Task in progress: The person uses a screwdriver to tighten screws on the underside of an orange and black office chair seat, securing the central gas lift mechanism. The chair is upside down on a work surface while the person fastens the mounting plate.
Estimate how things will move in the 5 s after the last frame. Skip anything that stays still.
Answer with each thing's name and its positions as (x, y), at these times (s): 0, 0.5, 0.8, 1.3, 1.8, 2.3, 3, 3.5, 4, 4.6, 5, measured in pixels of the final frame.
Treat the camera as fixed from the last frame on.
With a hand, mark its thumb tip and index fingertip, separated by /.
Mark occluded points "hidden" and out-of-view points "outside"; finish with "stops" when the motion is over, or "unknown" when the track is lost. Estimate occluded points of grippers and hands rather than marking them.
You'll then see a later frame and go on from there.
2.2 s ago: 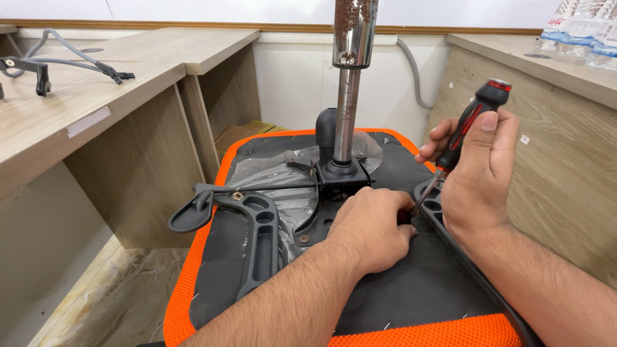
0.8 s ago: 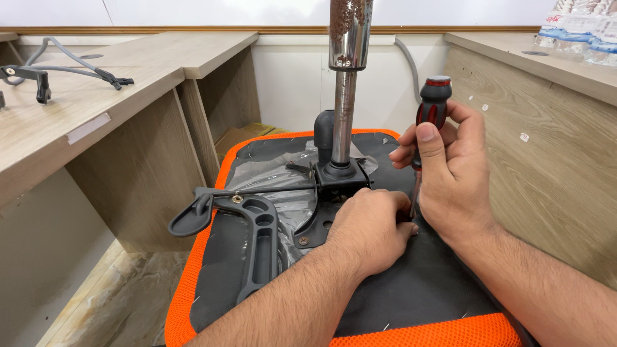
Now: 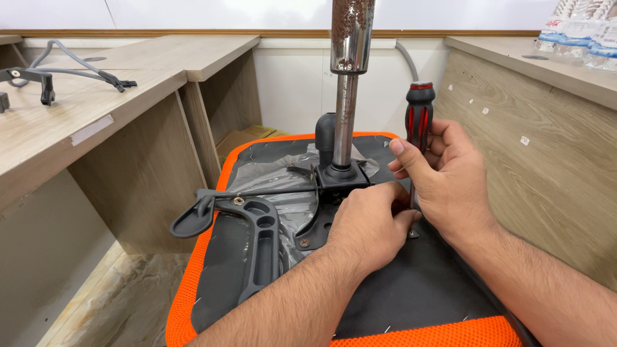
red and black screwdriver: (417, 147) (427, 147) (436, 149) (436, 150) (425, 144) (428, 147) (424, 144) (423, 145) (431, 143) stops
left hand: (415, 218)/(405, 211) (417, 213)/(409, 208) (418, 215)/(409, 210) (421, 219)/(409, 208) (416, 220)/(407, 214) (420, 207)/(420, 196) (419, 223)/(409, 216) (414, 230)/(408, 213) (413, 224)/(401, 214) (414, 231)/(412, 214) (418, 232)/(409, 215)
right hand: (398, 145)/(412, 133) (428, 132)/(415, 130) (418, 136)/(415, 132) (401, 145)/(412, 135) (414, 140)/(416, 134) (398, 149)/(415, 136) (407, 145)/(414, 135) (420, 133)/(414, 134) (418, 134)/(422, 129) (424, 131)/(417, 122) (419, 137)/(421, 128)

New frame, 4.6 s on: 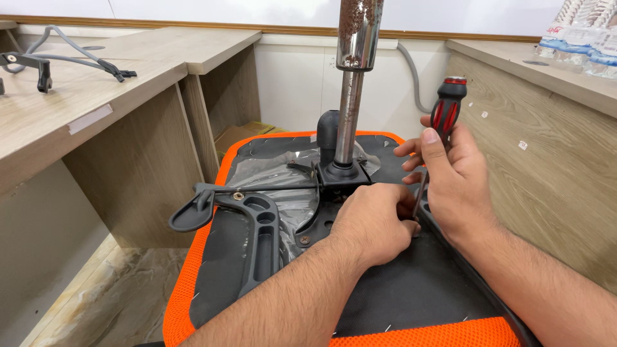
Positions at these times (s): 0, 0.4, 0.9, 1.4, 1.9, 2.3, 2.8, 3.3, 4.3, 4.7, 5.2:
red and black screwdriver: (435, 145) (435, 144) (439, 146) (433, 146) (434, 145) (434, 145) (423, 145) (426, 143) (447, 141) (429, 151) (408, 156)
left hand: (415, 231)/(413, 215) (419, 232)/(410, 215) (415, 237)/(404, 220) (416, 231)/(407, 213) (417, 230)/(411, 211) (417, 230)/(411, 211) (416, 232)/(408, 216) (422, 230)/(406, 213) (376, 196)/(366, 176) (356, 184)/(341, 167) (337, 164)/(326, 157)
right hand: (428, 132)/(421, 123) (423, 137)/(424, 129) (419, 139)/(429, 131) (411, 146)/(418, 136) (411, 146)/(421, 132) (413, 143)/(426, 129) (407, 143)/(413, 132) (422, 135)/(421, 134) (444, 127)/(464, 124) (445, 132)/(463, 135) (449, 140)/(438, 153)

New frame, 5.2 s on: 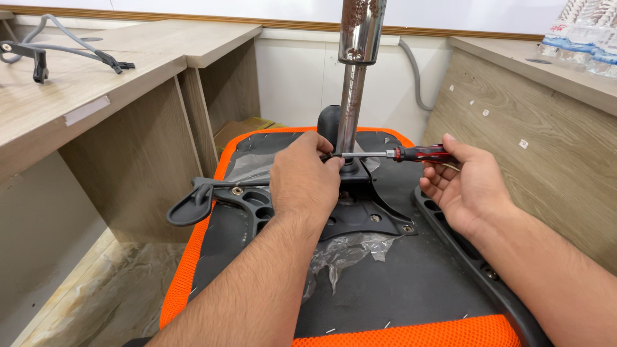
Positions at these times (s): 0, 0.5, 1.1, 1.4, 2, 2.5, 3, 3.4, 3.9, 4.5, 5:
red and black screwdriver: (410, 154) (404, 145) (534, 76) (533, 126) hidden hidden hidden hidden (428, 152) (419, 159) (442, 152)
left hand: (338, 161)/(327, 154) (337, 163)/(330, 165) (338, 157)/(342, 157) (339, 156)/(348, 157) (341, 156)/(353, 163) (344, 158)/(353, 165) (344, 159)/(354, 167) (345, 162)/(354, 166) (331, 160)/(340, 167) (358, 152)/(361, 198) (419, 202)/(392, 225)
right hand: (451, 138)/(441, 151) (431, 141)/(415, 150) (512, 96)/(479, 103) (538, 155)/(501, 142) (514, 117)/(512, 122) (508, 102)/(507, 108) (507, 95)/(504, 99) (517, 96)/(510, 99) (459, 103)/(451, 115) (448, 127)/(446, 137) (476, 103)/(481, 98)

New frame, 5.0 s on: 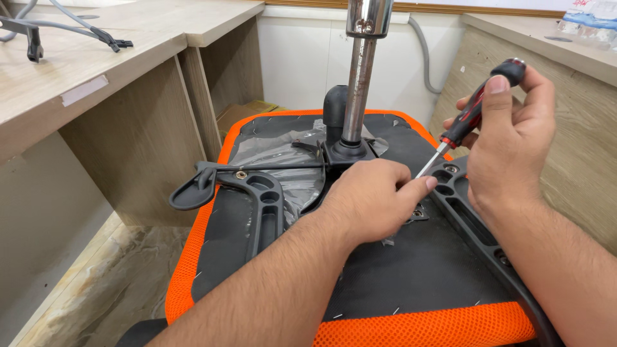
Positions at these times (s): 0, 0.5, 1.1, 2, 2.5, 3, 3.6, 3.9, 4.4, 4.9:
red and black screwdriver: (457, 132) (427, 131) (469, 126) (462, 136) (455, 139) (449, 139) (432, 136) (387, 127) stops
left hand: (431, 184)/(401, 208) (427, 177)/(409, 195) (393, 190)/(391, 188) (395, 182)/(390, 174) (392, 191)/(395, 182) (389, 191)/(388, 175) (389, 188)/(387, 175) (382, 180)/(387, 163) (361, 159)/(357, 149) (357, 157)/(364, 159)
right hand: (497, 77)/(502, 72) (431, 106)/(440, 84) (486, 92)/(504, 68) (480, 100)/(490, 82) (474, 101)/(474, 83) (476, 107)/(448, 97) (460, 71)/(420, 123) (404, 80)/(383, 130) (373, 114)/(370, 112) (390, 109)/(376, 117)

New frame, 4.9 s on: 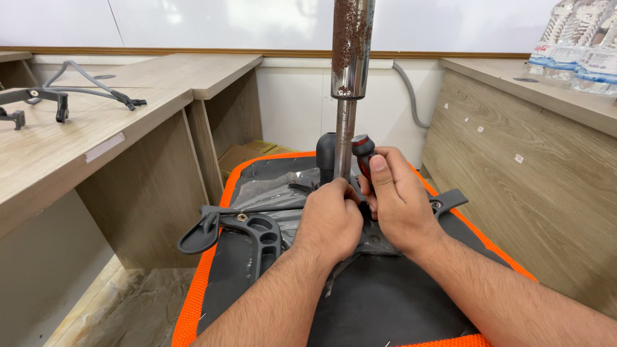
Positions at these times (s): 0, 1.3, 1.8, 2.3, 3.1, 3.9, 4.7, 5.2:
red and black screwdriver: (367, 173) (408, 176) (407, 176) (404, 179) stops
left hand: (346, 199)/(354, 200) (354, 207)/(353, 202) (355, 209)/(357, 205) (354, 211)/(357, 205) (354, 213)/(355, 204) (359, 211)/(357, 203) (366, 211)/(361, 210) (367, 209)/(360, 209)
right hand: (371, 160)/(361, 164) (410, 144)/(401, 149) (405, 146)/(402, 146) (407, 146)/(402, 147) (399, 147)/(402, 144) (393, 147)/(401, 146) (392, 147)/(399, 145) (396, 147)/(397, 150)

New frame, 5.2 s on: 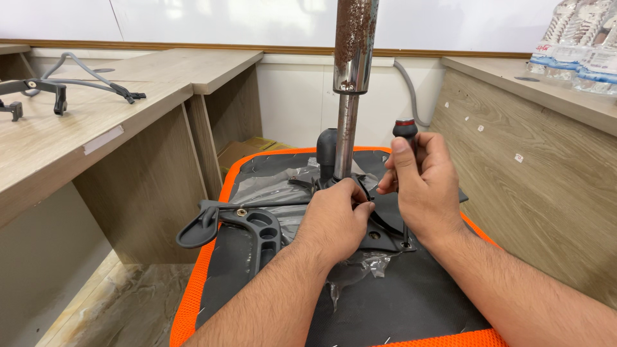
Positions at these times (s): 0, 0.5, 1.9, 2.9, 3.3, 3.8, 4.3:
red and black screwdriver: (404, 173) (423, 167) (425, 173) (406, 169) (395, 170) (389, 180) (399, 182)
left hand: (369, 205)/(361, 205) (349, 203)/(352, 187) (360, 212)/(365, 200) (361, 200)/(369, 204) (357, 202)/(361, 201) (355, 210)/(350, 200) (345, 200)/(344, 191)
right hand: (400, 142)/(400, 145) (441, 131)/(431, 135) (472, 132)/(406, 159) (406, 140)/(391, 155) (392, 150)/(388, 162) (376, 164)/(377, 172) (389, 153)/(388, 173)

